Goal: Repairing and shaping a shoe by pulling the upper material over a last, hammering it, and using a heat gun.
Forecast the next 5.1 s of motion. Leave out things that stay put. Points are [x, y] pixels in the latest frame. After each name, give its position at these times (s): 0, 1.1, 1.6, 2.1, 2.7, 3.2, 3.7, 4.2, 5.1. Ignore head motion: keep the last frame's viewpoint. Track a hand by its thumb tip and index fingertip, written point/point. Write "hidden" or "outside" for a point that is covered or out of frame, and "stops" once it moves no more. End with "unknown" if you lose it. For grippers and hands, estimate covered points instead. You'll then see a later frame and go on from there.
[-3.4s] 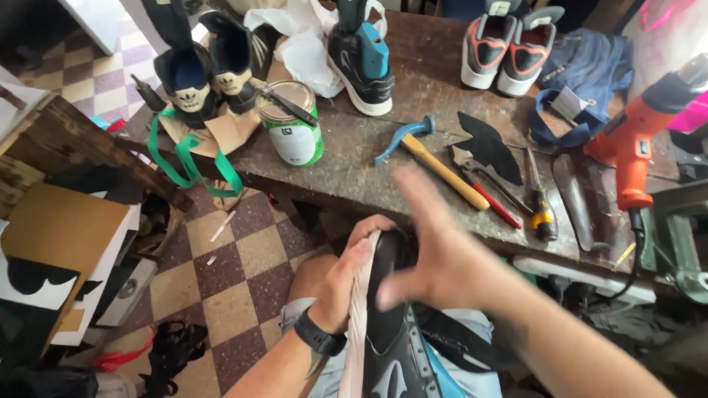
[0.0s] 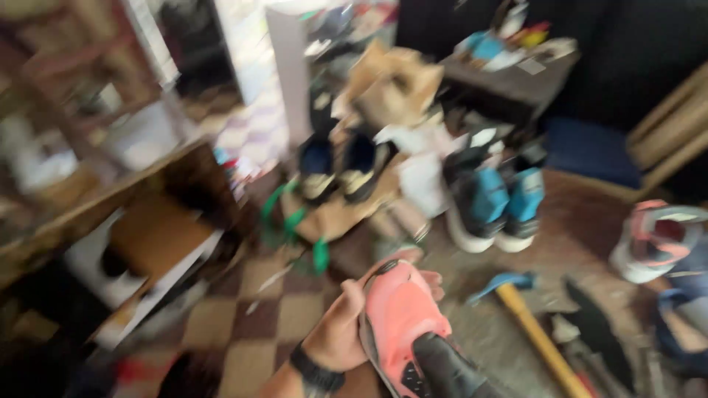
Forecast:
pink and gray Nike sneaker: [418, 335] outside outside outside outside outside outside outside outside
left hand: [346, 279]/[412, 259] outside outside outside outside outside outside outside outside

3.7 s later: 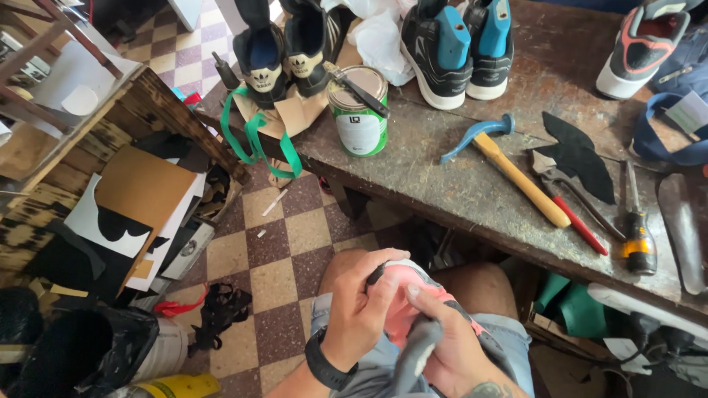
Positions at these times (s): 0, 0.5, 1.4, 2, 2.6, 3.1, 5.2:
pink and gray Nike sneaker: [429, 323] [439, 325] [449, 326] [449, 325] [419, 315] [418, 318] [400, 274]
left hand: [391, 273]/[406, 260] [390, 281]/[412, 264] [398, 287]/[418, 262] [408, 285]/[422, 257] [375, 250]/[391, 224] [358, 233]/[407, 258] [366, 236]/[368, 190]
right hand: [409, 287]/[396, 300] [407, 293]/[402, 306] [406, 294]/[398, 293] [411, 291]/[406, 297] [441, 279]/[401, 280] [442, 277]/[394, 280] unknown

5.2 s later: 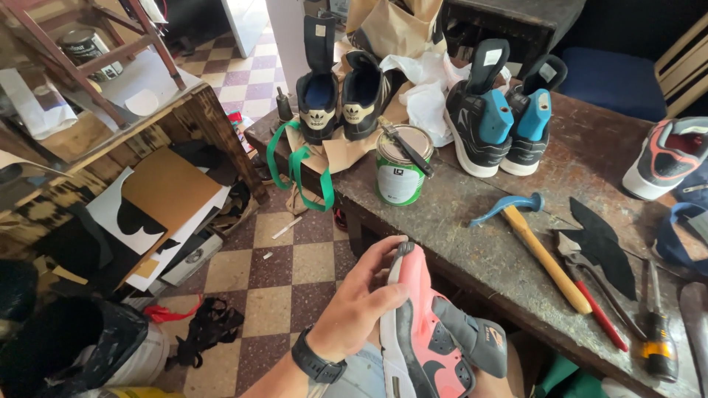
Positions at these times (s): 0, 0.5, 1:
pink and gray Nike sneaker: [429, 332] [416, 330] [415, 324]
left hand: [403, 288]/[408, 243] [387, 281]/[394, 240] [378, 263]/[393, 246]

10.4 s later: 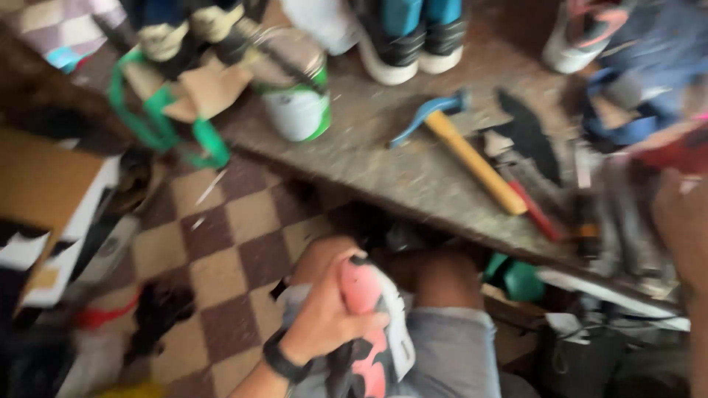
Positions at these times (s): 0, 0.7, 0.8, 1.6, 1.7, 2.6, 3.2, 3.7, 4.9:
pink and gray Nike sneaker: [374, 329] [364, 350] [360, 353] [341, 358] [342, 358] [349, 363] [355, 361] [361, 364] [389, 378]
screwdriver with black and yellow handle: [585, 210] [551, 248] [459, 314] [392, 342] [393, 341] [399, 351] [405, 334] [411, 342] [469, 341]
left hand: [382, 319]/[360, 254] [365, 297]/[353, 286] [359, 297]/[349, 282] [325, 308]/[322, 287] [327, 308]/[324, 287] [338, 307]/[338, 292] [346, 304]/[346, 289] [352, 306]/[352, 291] [397, 324]/[409, 304]
right hand: [643, 167]/[645, 170] [558, 278]/[538, 243] [489, 354]/[459, 299] [402, 386]/[383, 338] [404, 388]/[385, 340] [408, 375]/[387, 334] [415, 374]/[395, 332] [425, 369]/[395, 332] [493, 380]/[451, 338]

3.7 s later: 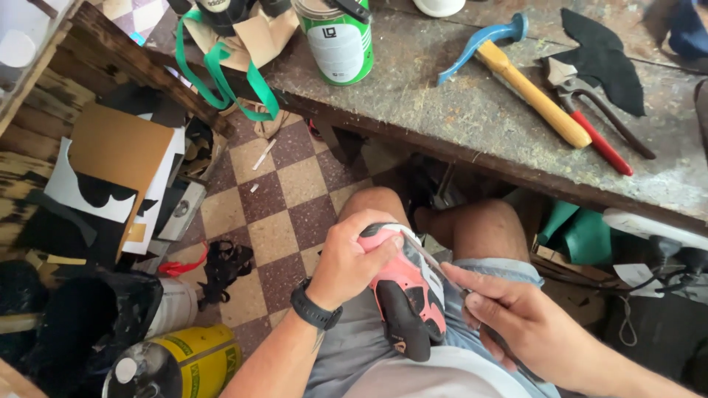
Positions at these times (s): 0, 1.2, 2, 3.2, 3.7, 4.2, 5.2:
pink and gray Nike sneaker: [405, 291] [432, 301] [438, 305] [443, 310] [444, 306] [447, 304] [444, 291]
screwdriver with black and yellow handle: [456, 283] [518, 280] [541, 267] [548, 273] [551, 272] [547, 269] [608, 235]
left hand: [396, 237]/[396, 224] [441, 251]/[454, 234] [460, 261]/[471, 245] [470, 258]/[478, 248] [474, 254]/[479, 247] [482, 250]/[476, 239] [456, 248]/[466, 221]
right hand: [470, 300]/[439, 267] [543, 307]/[498, 269] [577, 299]/[528, 265] [592, 313]/[536, 272] [597, 317]/[539, 274] [595, 322]/[537, 274] [642, 283]/[615, 231]

